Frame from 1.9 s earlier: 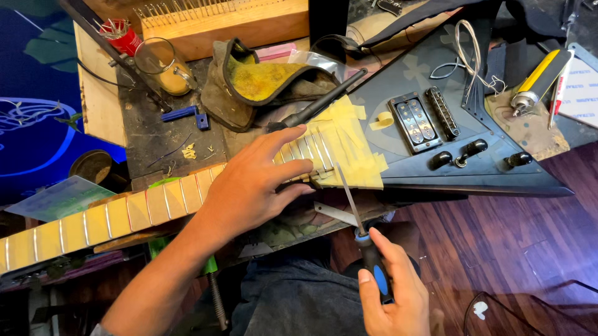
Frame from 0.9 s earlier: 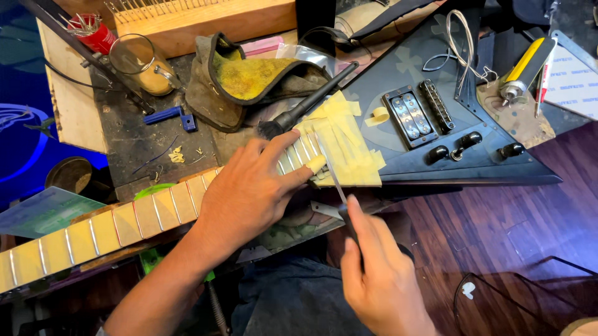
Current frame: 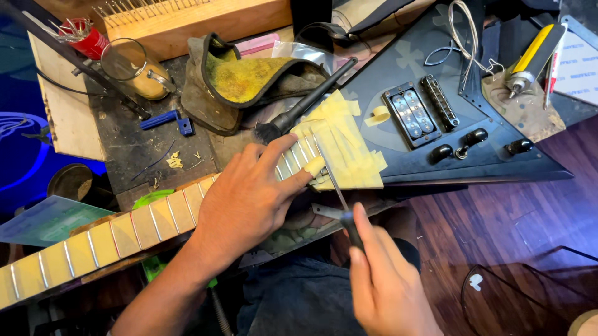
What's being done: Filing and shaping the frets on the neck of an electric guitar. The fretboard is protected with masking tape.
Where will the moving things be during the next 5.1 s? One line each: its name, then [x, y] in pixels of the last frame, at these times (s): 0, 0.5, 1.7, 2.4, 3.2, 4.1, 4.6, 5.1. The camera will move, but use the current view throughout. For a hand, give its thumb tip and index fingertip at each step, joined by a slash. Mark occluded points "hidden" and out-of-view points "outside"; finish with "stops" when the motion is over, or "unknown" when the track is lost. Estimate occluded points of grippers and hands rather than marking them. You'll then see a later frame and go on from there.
fret file with black and blue handle: [347, 213] [355, 230] [332, 181] [356, 238] [338, 210] [346, 216] [353, 227] [351, 227]
left hand: [295, 189]/[308, 172] [288, 192]/[307, 174] [287, 194]/[309, 177] [289, 191]/[310, 173] [282, 189]/[309, 182] [289, 190]/[308, 176] [288, 191]/[309, 180] [296, 188]/[303, 174]
right hand: [357, 255]/[357, 208] [364, 265]/[363, 220] [344, 223]/[347, 179] [365, 272]/[363, 231] [344, 250]/[344, 209] [353, 254]/[357, 211] [358, 261]/[362, 223] [353, 257]/[354, 220]

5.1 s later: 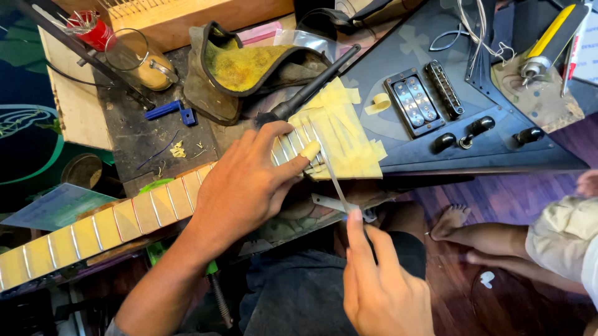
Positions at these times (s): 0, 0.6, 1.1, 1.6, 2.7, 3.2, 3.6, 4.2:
fret file with black and blue handle: [349, 213] [330, 168] [329, 160] [357, 209] [351, 209] [358, 188] [348, 206] [356, 217]
left hand: [294, 174]/[301, 160] [296, 175]/[302, 156] [296, 175]/[303, 162] [284, 174]/[311, 168] [281, 178]/[310, 169] [289, 174]/[308, 172] [287, 176]/[308, 172] [284, 180]/[310, 167]
right hand: [350, 244]/[351, 205] [331, 221]/[330, 174] [334, 209]/[337, 161] [367, 248]/[367, 205] [360, 245]/[354, 205] [364, 227]/[364, 185] [358, 246]/[359, 202] [364, 248]/[353, 216]

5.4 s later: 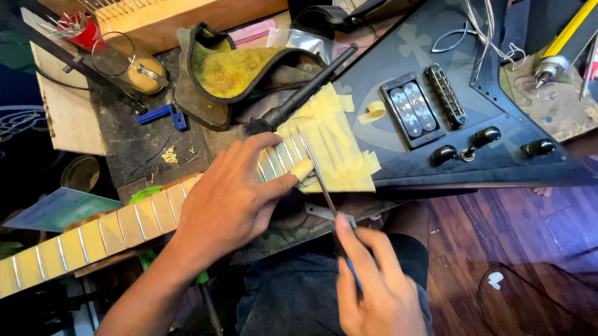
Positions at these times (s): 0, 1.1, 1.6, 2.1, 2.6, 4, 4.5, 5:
fret file with black and blue handle: [336, 217] [347, 228] [319, 178] [322, 187] [320, 185] [343, 237] [340, 212] [327, 205]
right hand: [344, 258]/[336, 217] [353, 267]/[356, 222] [325, 227]/[325, 179] [330, 231]/[334, 183] [326, 230]/[329, 180] [352, 270]/[352, 223] [347, 252]/[353, 207] [335, 247]/[340, 203]

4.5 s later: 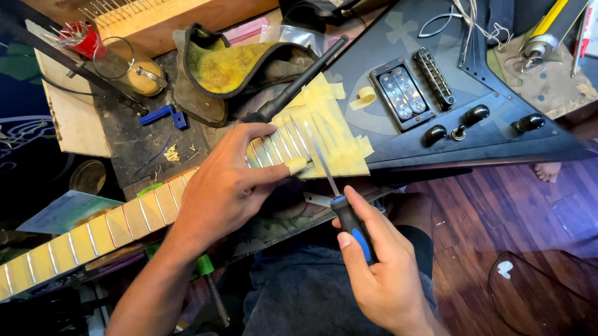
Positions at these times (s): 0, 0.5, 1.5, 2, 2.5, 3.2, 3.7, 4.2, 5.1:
fret file with black and blue handle: [337, 196] [325, 189] [327, 189] [336, 216] [334, 203] [326, 193] [338, 221] [343, 224] [340, 218]
left hand: [280, 174]/[293, 172] [280, 177]/[291, 173] [279, 175]/[292, 173] [275, 177]/[295, 171] [267, 176]/[297, 161] [273, 177]/[299, 160] [270, 179]/[294, 169] [268, 182]/[295, 168] [282, 178]/[290, 161]
right hand: [346, 234]/[350, 190] [334, 230]/[337, 186] [335, 227]/[336, 185] [346, 254]/[338, 223] [345, 246]/[336, 209] [337, 227]/[334, 190] [355, 260]/[335, 226] [358, 256]/[339, 222] [352, 257]/[338, 217]

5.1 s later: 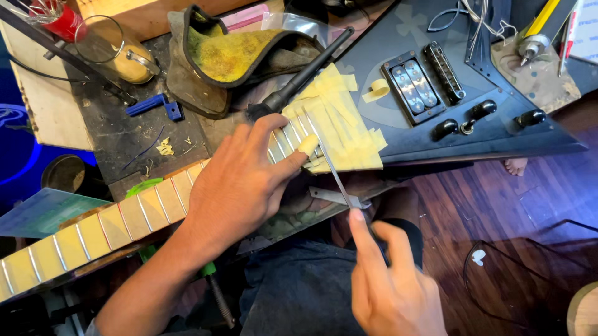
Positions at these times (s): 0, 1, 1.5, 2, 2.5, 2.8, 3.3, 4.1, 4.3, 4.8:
fret file with black and blue handle: [353, 211] [405, 249] [405, 255] [386, 244] [354, 208] [356, 215] [352, 207] [380, 209] [373, 210] [350, 200]
left hand: [291, 171]/[300, 154] [322, 221]/[300, 223] [333, 230]/[314, 243] [321, 222]/[302, 209] [288, 180]/[299, 164] [273, 171]/[303, 159] [274, 173]/[308, 156] [290, 172]/[289, 170] [290, 175]/[296, 165] [273, 169]/[310, 157]
right hand: [365, 250]/[352, 210] [410, 283]/[416, 250] [411, 290]/[416, 257] [398, 278]/[399, 240] [370, 245]/[366, 205] [365, 248]/[360, 217] [360, 236]/[351, 205] [389, 250]/[390, 209] [385, 251]/[385, 209] [366, 231]/[360, 188]

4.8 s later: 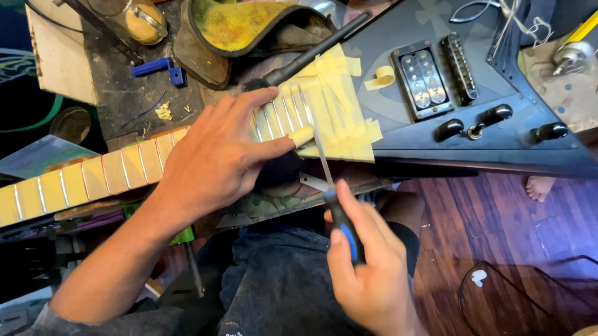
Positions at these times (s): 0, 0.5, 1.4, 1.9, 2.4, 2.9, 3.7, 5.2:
fret file with black and blue handle: [331, 189] [319, 149] [317, 137] [336, 193] [331, 214] [331, 212] [326, 198] [329, 210]
left hand: [260, 147]/[299, 140] [258, 150]/[294, 144] [260, 150]/[293, 140] [275, 151]/[281, 143] [264, 159]/[291, 140] stops
right hand: [342, 225]/[343, 179] [330, 199]/[331, 152] [327, 183]/[329, 135] [343, 236]/[351, 189] [335, 253]/[338, 211] [335, 243]/[331, 204] [333, 236]/[328, 193] [333, 245]/[330, 205]

